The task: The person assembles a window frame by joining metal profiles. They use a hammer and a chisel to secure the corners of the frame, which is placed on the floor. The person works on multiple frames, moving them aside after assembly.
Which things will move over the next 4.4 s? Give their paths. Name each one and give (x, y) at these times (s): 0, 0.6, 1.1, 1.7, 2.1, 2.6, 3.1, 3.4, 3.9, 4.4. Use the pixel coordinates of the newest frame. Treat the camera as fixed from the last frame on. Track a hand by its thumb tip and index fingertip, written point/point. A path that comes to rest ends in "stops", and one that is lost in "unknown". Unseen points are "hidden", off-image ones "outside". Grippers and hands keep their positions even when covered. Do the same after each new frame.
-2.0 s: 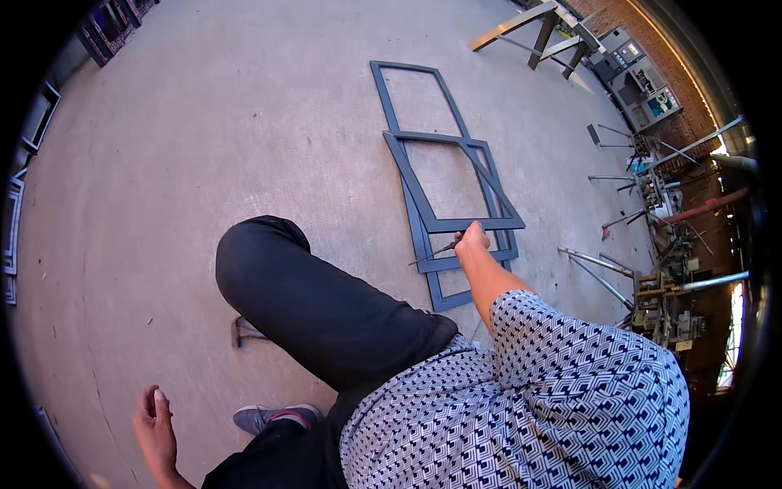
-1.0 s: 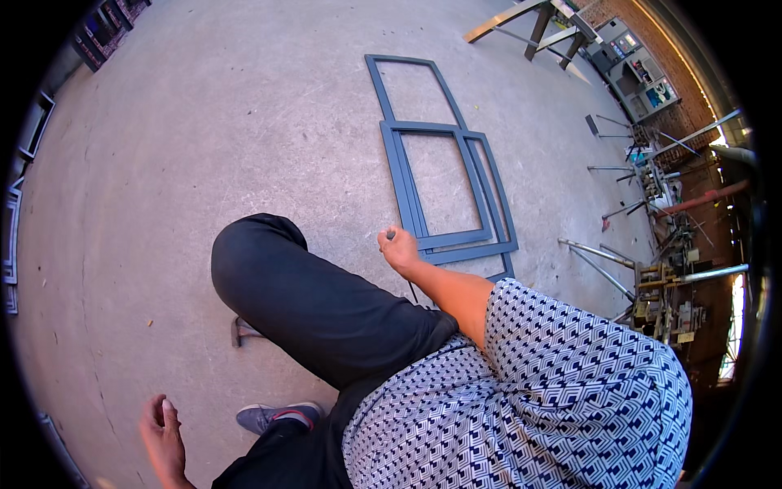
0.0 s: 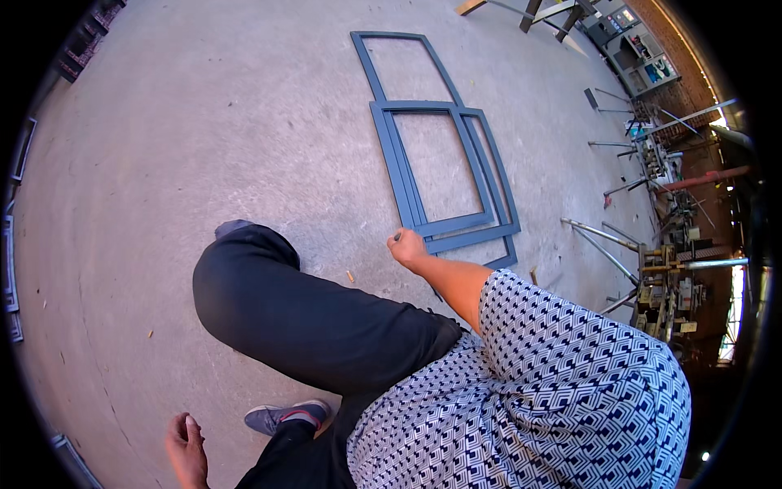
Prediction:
dark gray metal window frame: (431, 165) (439, 160) (442, 157) (446, 156) (380, 109) hidden hidden hidden outside outside
thin chisel with a dark handle: (419, 271) hidden hidden hidden (423, 194) (140, 275) (197, 452) outside outside outside
left hand: (187, 417)/(190, 418) (198, 427)/(202, 429) (206, 446)/(209, 449) (207, 436)/(210, 437) (196, 427)/(196, 424) outside/(119, 482) unknown
right hand: (389, 239)/(395, 240) (409, 222)/(423, 220) (417, 227)/(435, 217) (407, 212)/(428, 208) (360, 196)/(384, 191) (137, 333)/(137, 322) (238, 462)/(219, 461) outside unknown

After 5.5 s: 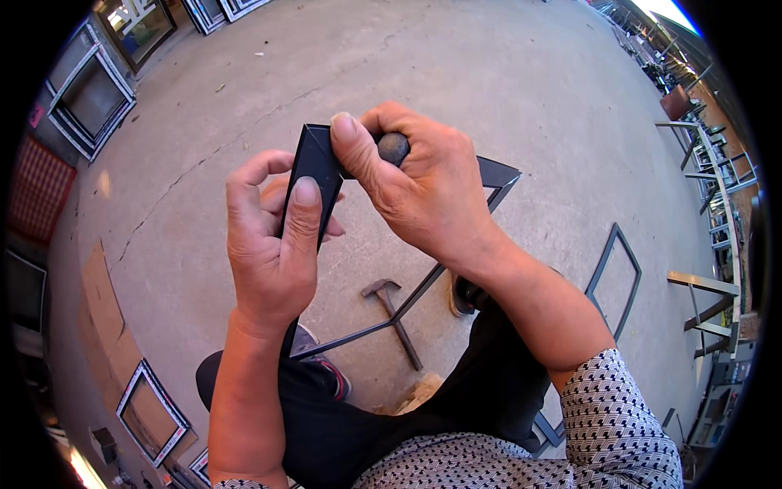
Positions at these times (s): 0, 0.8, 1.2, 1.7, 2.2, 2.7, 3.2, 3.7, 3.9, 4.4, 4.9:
dark gray metal window frame: (379, 232) (369, 239) (373, 238) (371, 242) (358, 246) (354, 246) (351, 245) (346, 242) (348, 244) (349, 247) (342, 265)
thin chisel with a dark handle: (393, 149) (384, 150) (380, 151) (383, 151) (385, 156) (386, 162) (388, 165) (384, 172) (384, 173) (390, 179) (415, 212)
left hand: (313, 189)/(310, 173) (300, 189)/(290, 161) (296, 187)/(291, 163) (321, 182)/(315, 167) (325, 182)/(324, 176) (326, 185)/(326, 184) (334, 193)/(329, 187) (331, 197)/(327, 188) (327, 197)/(325, 191) (333, 210)/(328, 202) (364, 245)/(348, 239)
right hand: (338, 130)/(360, 155) (323, 137)/(347, 161) (324, 135)/(349, 164) (324, 144)/(343, 166) (322, 145)/(341, 172) (324, 154)/(341, 176) (324, 156)/(345, 180) (324, 164)/(342, 186) (321, 167)/(339, 185) (328, 177)/(346, 188) (352, 214)/(366, 215)

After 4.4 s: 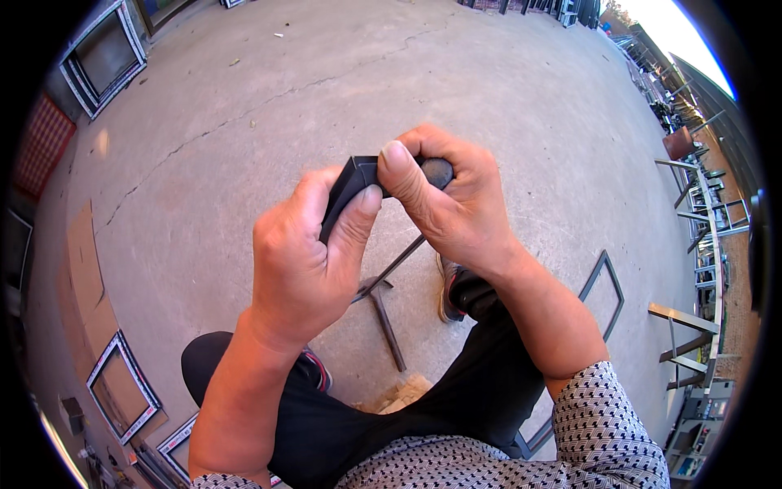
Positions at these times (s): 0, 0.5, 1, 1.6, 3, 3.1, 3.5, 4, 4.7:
dark gray metal window frame: (381, 235) (369, 254) (387, 288) (400, 296) (404, 290) (405, 290) (411, 278) (413, 268) (422, 243)
thin chisel with a dark handle: (436, 172) (455, 209) (487, 268) (497, 288) (493, 279) (494, 278) (491, 270) (481, 263) (460, 242)
left hand: (372, 194)/(363, 185) (396, 236)/(379, 227) (428, 293)/(415, 275) (439, 322)/(433, 293) (442, 304)/(434, 277) (443, 302)/(435, 275) (444, 293)/(426, 267) (437, 277)/(420, 260) (402, 252)/(391, 237)
right hand: (377, 158)/(384, 174) (392, 201)/(399, 205) (437, 272)/(436, 256) (477, 310)/(456, 272) (458, 298)/(455, 263) (459, 296)/(455, 262) (445, 281)/(444, 253) (444, 268)/(437, 245) (415, 244)/(421, 224)

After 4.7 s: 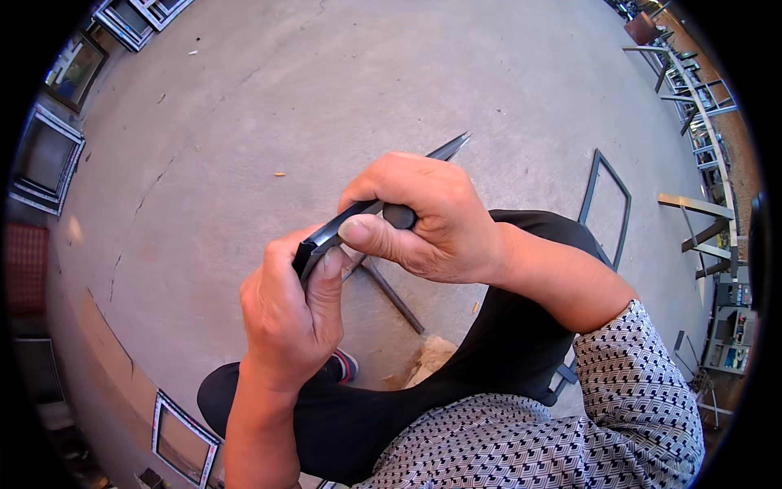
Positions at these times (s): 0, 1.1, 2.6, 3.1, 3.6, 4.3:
dark gray metal window frame: (357, 232) (319, 219) (188, 136) (216, 96) (268, 43) (411, 7)
thin chisel with a dark handle: (398, 216) (414, 131) (426, 161) (448, 144) (467, 60) (551, 145)
left hand: (339, 251)/(325, 237) (250, 196)/(248, 212) (73, 289)/(88, 280) (84, 256)/(99, 248) (116, 226)/(139, 210) (161, 206)/(184, 206)
right hand: (344, 241)/(350, 211) (387, 122)/(389, 111) (368, 102)/(387, 118) (394, 70)/(405, 82) (433, 46)/(443, 57) (543, 69)/(543, 85)

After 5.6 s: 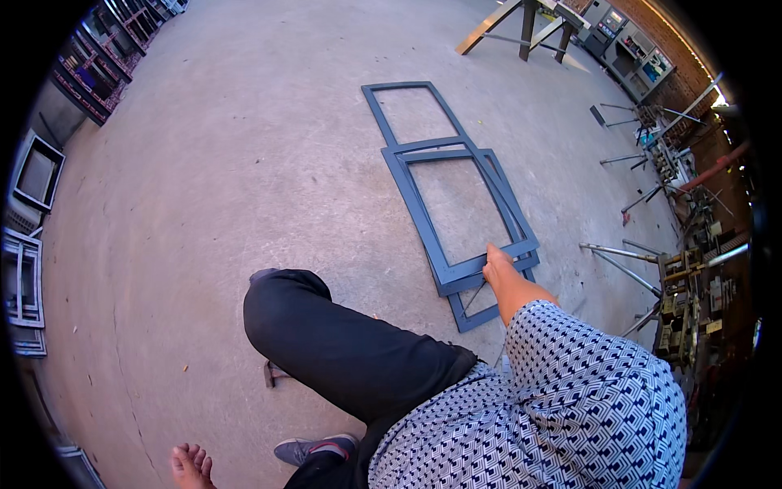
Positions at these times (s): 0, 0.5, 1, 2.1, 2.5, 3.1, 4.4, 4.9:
thin chisel with a dark handle: (480, 286) (466, 282) (469, 281) (428, 290) (407, 284) (363, 272) (194, 386) (191, 386)
left hand: (175, 447)/(186, 444) (188, 450)/(195, 448) (209, 443)/(215, 443) (263, 428)/(264, 432) (276, 415)/(273, 419) (271, 403)/(266, 407) (316, 418)/(317, 425) (323, 424)/(321, 425)
right hand: (488, 244)/(490, 254) (480, 244)/(477, 253) (484, 242)/(486, 248) (407, 270)/(412, 269) (363, 318)/(368, 311) (304, 257)/(310, 253) (198, 410)/(196, 405) (193, 402)/(189, 394)

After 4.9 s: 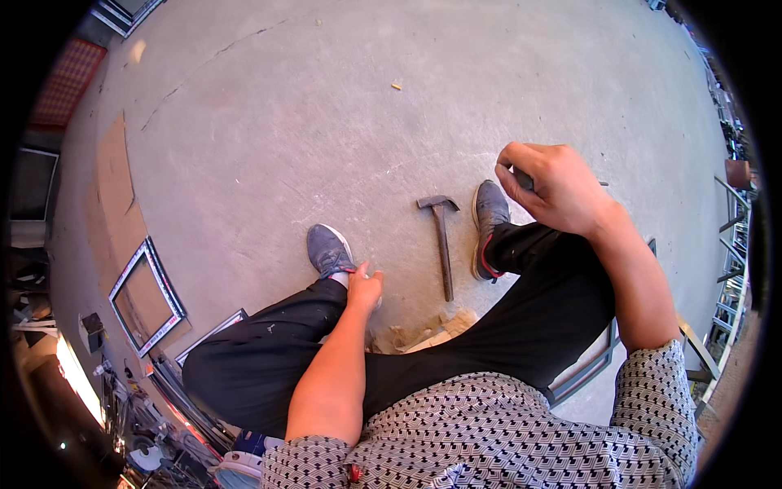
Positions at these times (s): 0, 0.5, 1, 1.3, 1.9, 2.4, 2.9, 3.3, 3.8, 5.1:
thin chisel with a dark handle: (538, 181) (542, 181) (537, 177) (521, 175) (512, 165) (519, 172) (519, 175) (522, 173) (525, 176) (586, 134)
window frame with white printed tape: (214, 348) (214, 348) (214, 348) (214, 348) (214, 348) (214, 348) (214, 348) (214, 348) (214, 348) (232, 378)
left hand: (379, 272)/(368, 265) (384, 276)/(374, 272) (384, 293)/(381, 301) (385, 300)/(382, 293) (393, 297)/(389, 286) (393, 287)/(389, 277) (388, 265)/(370, 265) (383, 249)/(363, 255) (388, 247)/(380, 258) (261, 344)/(259, 346)
right hand: (506, 174)/(515, 169) (510, 172)/(515, 167) (505, 171)/(514, 167) (501, 168)/(511, 166) (494, 161)/(504, 161) (501, 164)/(511, 165) (502, 167)/(509, 168) (503, 165)/(512, 168) (506, 166)/(515, 169) (566, 130)/(576, 143)

